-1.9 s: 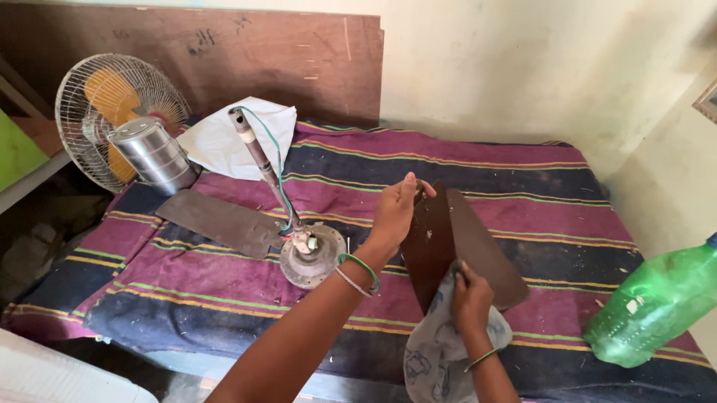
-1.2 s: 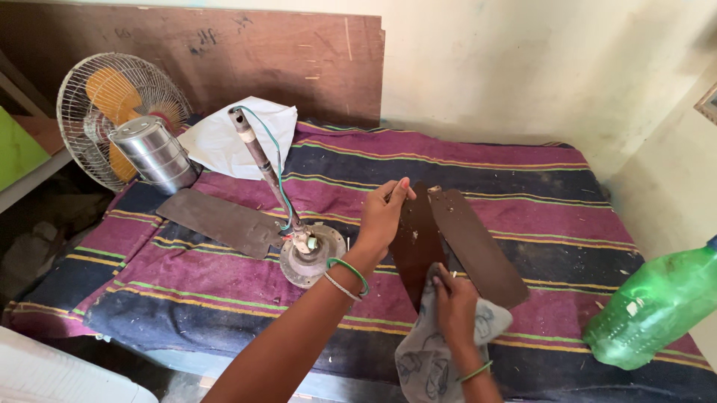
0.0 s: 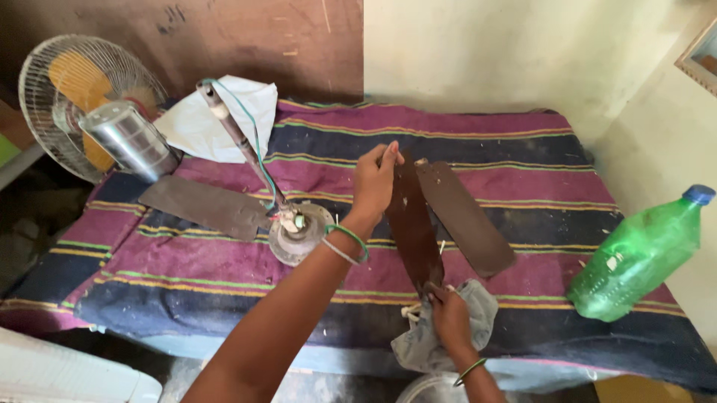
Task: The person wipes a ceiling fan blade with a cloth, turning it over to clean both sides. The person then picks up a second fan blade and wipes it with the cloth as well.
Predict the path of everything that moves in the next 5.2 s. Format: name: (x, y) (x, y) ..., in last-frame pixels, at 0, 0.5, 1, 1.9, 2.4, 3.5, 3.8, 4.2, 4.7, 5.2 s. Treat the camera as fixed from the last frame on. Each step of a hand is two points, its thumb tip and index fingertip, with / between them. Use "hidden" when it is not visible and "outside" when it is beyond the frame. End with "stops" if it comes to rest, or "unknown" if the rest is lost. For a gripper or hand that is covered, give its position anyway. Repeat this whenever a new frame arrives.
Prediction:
brown ceiling fan blade: (416, 227) (420, 236) (412, 227) (400, 235) (395, 231) (382, 229) (378, 228) (387, 235) (387, 238) (382, 228)
grey patterned cloth: (437, 330) (494, 337) (463, 328) (465, 332) (430, 335) (436, 327) (432, 321) (442, 335) (470, 324) (415, 325)
left hand: (397, 143)/(400, 166) (395, 142)/(401, 163) (387, 147)/(394, 167) (365, 156)/(375, 173) (368, 166)/(368, 176) (356, 185)/(351, 180) (359, 186)/(353, 180) (365, 185)/(359, 179) (356, 186)/(351, 182) (355, 185)/(352, 180)
right hand: (433, 295)/(433, 287) (467, 256)/(467, 244) (430, 296)/(434, 275) (438, 324)/(436, 315) (425, 279)/(426, 265) (433, 278)/(434, 272) (426, 262)/(425, 250) (440, 294)/(436, 286) (441, 319)/(441, 313) (404, 279)/(405, 255)

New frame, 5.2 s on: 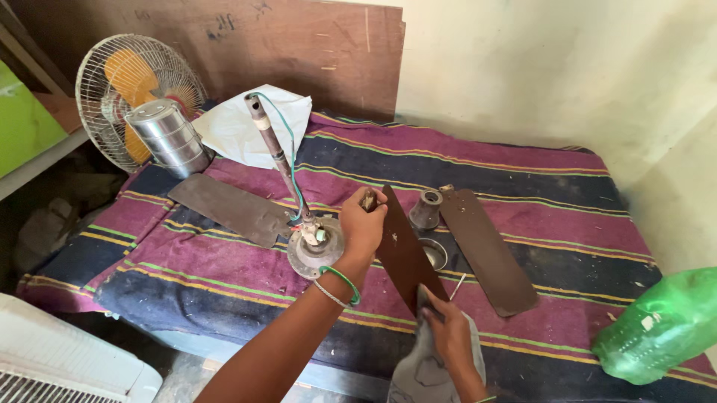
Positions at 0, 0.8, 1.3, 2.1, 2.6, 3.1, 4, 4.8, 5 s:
brown ceiling fan blade: (408, 255) (413, 262) (411, 263) (395, 250) (394, 260) (408, 268) (410, 267) (458, 312) (435, 294)
grey patterned cloth: (428, 360) (449, 356) (454, 365) (430, 335) (454, 337) (469, 350) (479, 348) (534, 357) (540, 356)
left hand: (386, 208)/(383, 203) (398, 212)/(395, 210) (394, 212)/(391, 208) (389, 207)/(389, 209) (363, 201)/(375, 209) (379, 202)/(388, 212) (376, 201)/(386, 213) (467, 305)/(451, 275) (451, 257)/(433, 238)
right hand: (422, 310)/(425, 285) (444, 290)/(445, 271) (453, 324)/(454, 323) (426, 262)/(425, 237) (423, 299)/(430, 276) (440, 306)/(446, 294) (448, 325)/(451, 320) (593, 314)/(590, 296) (593, 314)/(591, 297)

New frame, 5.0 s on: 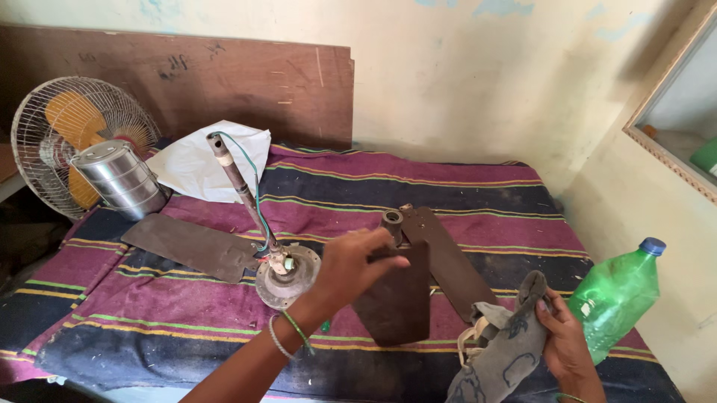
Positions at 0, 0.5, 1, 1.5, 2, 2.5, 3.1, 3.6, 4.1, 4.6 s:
brown ceiling fan blade: (397, 299) (337, 302) (335, 281) (331, 281) (343, 278) (372, 285) (365, 282) (369, 277) (372, 282) (379, 285)
grey patterned cloth: (502, 349) (490, 332) (454, 294) (448, 293) (453, 318) (429, 317) (396, 342) (381, 349) (391, 357) (417, 361)
left hand: (407, 263)/(390, 248) (300, 231)/(288, 236) (296, 221)/(298, 228) (286, 229)/(293, 244) (313, 220)/(319, 235) (360, 220)/(353, 211) (354, 222)/(358, 239) (354, 227)/(362, 247) (354, 228)/(364, 237) (360, 222)/(368, 250)
right hand: (540, 303)/(538, 288) (481, 280)/(487, 260) (410, 271)/(405, 269) (403, 271)/(402, 269) (436, 257)/(435, 247) (395, 257)/(390, 232) (395, 281)/(371, 260) (398, 292)/(372, 274) (405, 280)/(381, 259) (414, 283)/(390, 260)

